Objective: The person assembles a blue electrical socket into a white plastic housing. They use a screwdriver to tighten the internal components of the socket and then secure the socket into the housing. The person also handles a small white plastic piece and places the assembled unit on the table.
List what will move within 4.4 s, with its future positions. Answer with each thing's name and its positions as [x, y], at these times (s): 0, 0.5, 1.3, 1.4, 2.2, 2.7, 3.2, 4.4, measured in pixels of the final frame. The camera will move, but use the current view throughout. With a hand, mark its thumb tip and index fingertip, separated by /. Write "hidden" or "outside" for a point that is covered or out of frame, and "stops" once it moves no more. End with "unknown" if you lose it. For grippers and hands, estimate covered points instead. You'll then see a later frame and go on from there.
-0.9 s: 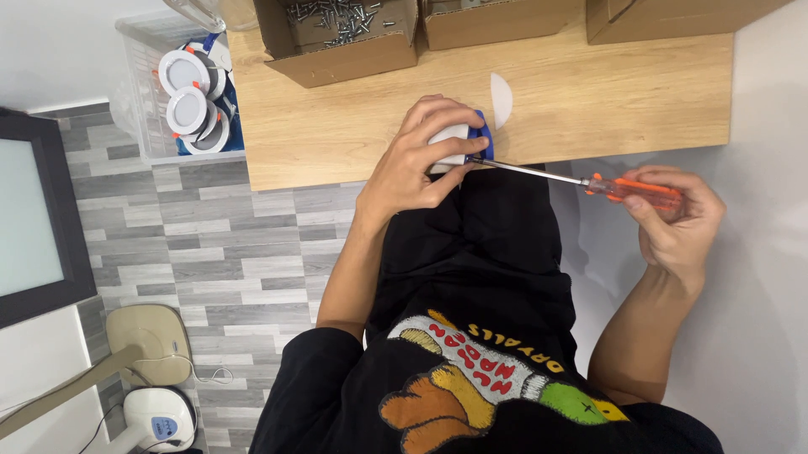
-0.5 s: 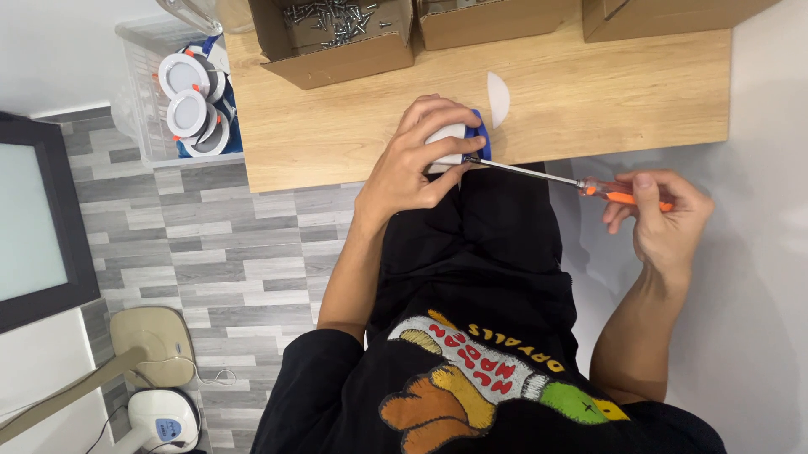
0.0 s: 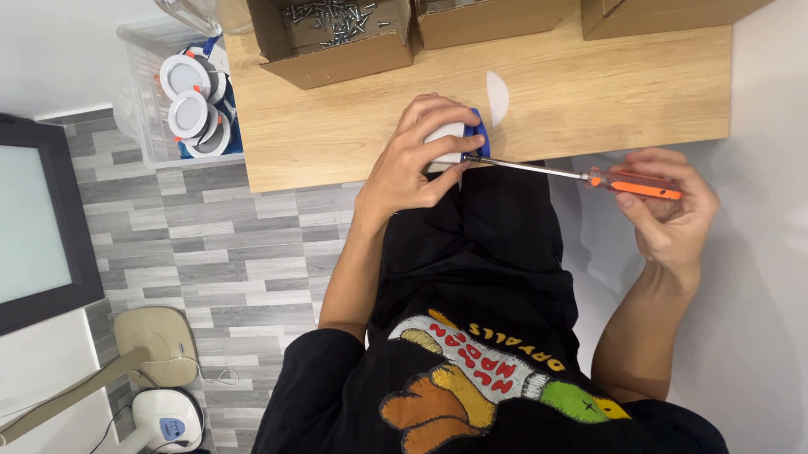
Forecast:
orange-handled screwdriver: [588, 178] [591, 181] [588, 175] [585, 178] [588, 176] [600, 182] [606, 166] [594, 166]
left hand: [471, 157]/[482, 145] [464, 158]/[480, 147] [460, 159]/[475, 149] [459, 158]/[475, 150] stops
right hand: [624, 193]/[637, 172] [624, 196]/[648, 179] [634, 180]/[634, 170] [646, 165]/[631, 168] [635, 181]/[640, 172] [639, 204]/[662, 202] [650, 188]/[677, 182] [640, 189]/[661, 184]

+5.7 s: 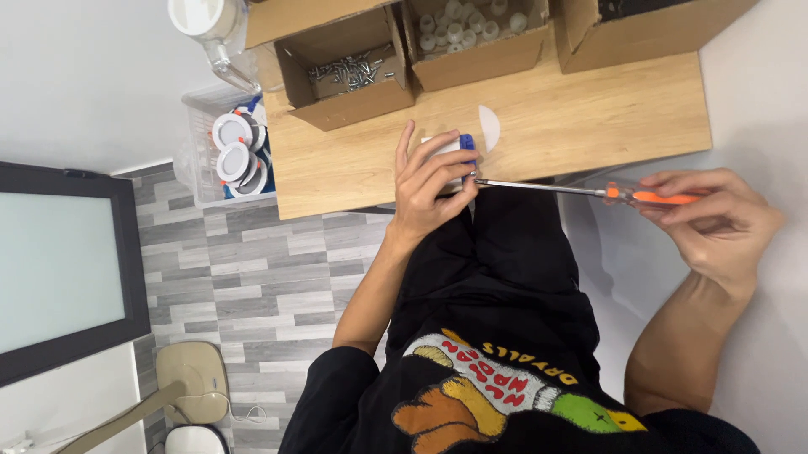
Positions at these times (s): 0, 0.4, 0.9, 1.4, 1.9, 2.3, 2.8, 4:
orange-handled screwdriver: [601, 193] [613, 144] [578, 124] [571, 114] stops
small metal screw: [473, 180] [383, 74] hidden hidden hidden hidden hidden hidden
left hand: [473, 168]/[470, 173] [382, 79]/[376, 74] [561, 296]/[568, 284] [545, 337]/[568, 347] [564, 323]/[584, 296] [575, 321]/[581, 293] [581, 318]/[578, 291] [583, 323]/[580, 292]
right hand: [643, 209]/[667, 219] [646, 161]/[669, 151] [607, 138]/[620, 127] [601, 213]/[604, 205] [555, 330]/[572, 312] [552, 326]/[576, 298] [547, 326]/[571, 296] [557, 336]/[572, 299]

